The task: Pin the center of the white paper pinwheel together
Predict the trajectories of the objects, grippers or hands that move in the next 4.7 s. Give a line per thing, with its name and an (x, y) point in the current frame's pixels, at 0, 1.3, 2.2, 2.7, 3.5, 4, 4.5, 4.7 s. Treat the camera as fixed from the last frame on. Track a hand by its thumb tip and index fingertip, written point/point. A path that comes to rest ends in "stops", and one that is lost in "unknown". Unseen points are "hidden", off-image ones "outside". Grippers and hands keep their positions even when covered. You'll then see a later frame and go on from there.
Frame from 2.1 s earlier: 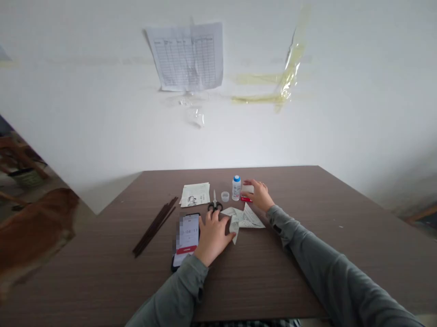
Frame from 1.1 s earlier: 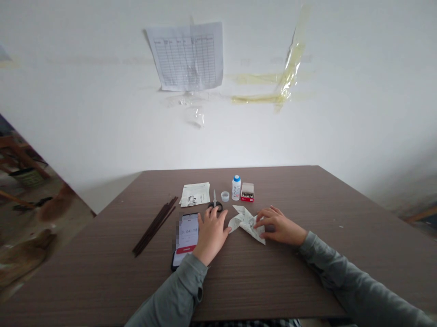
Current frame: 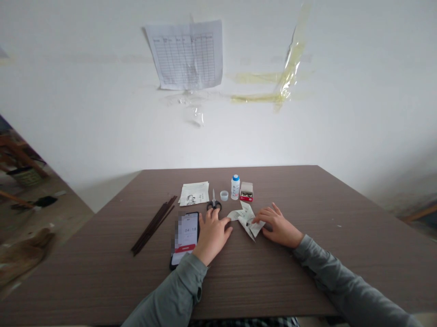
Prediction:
left hand: (227, 228)/(231, 222) (239, 231)/(236, 220) (239, 231)/(236, 219) (241, 231)/(241, 221) stops
right hand: (263, 230)/(250, 227) (256, 216)/(253, 219) (254, 221)/(251, 223) (254, 220)/(249, 222) (251, 220)/(245, 222) (251, 221)/(242, 221) stops

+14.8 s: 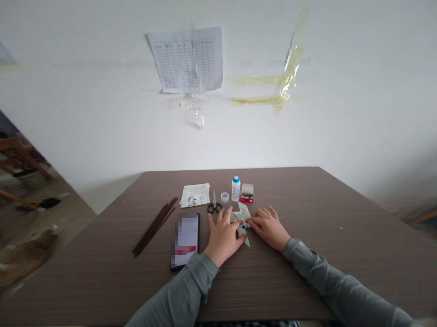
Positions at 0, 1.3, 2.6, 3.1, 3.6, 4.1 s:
left hand: (240, 236)/(244, 224) (242, 234)/(243, 222) (242, 235)/(243, 220) (245, 234)/(243, 218) (231, 227)/(234, 214) (224, 228)/(229, 215)
right hand: (249, 222)/(244, 226) (248, 223)/(243, 224) (247, 222)/(242, 223) (250, 220)/(243, 219) (254, 214)/(247, 212) (257, 197)/(252, 197)

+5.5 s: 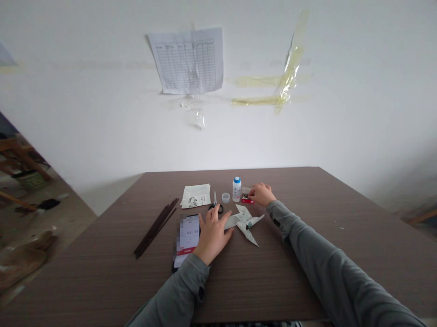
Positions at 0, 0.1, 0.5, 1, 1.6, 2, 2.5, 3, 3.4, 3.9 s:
small metal thumbtack: hidden hidden (251, 193) (252, 197) (247, 220) stops
left hand: (228, 228)/(231, 214) (228, 228)/(232, 214) (227, 228)/(231, 213) (226, 225)/(230, 213) (236, 224)/(240, 223) stops
right hand: (250, 196)/(248, 200) (250, 197)/(249, 201) (250, 196)/(251, 198) (251, 198)/(253, 199) (244, 219)/(246, 220) (240, 224)/(244, 225) stops

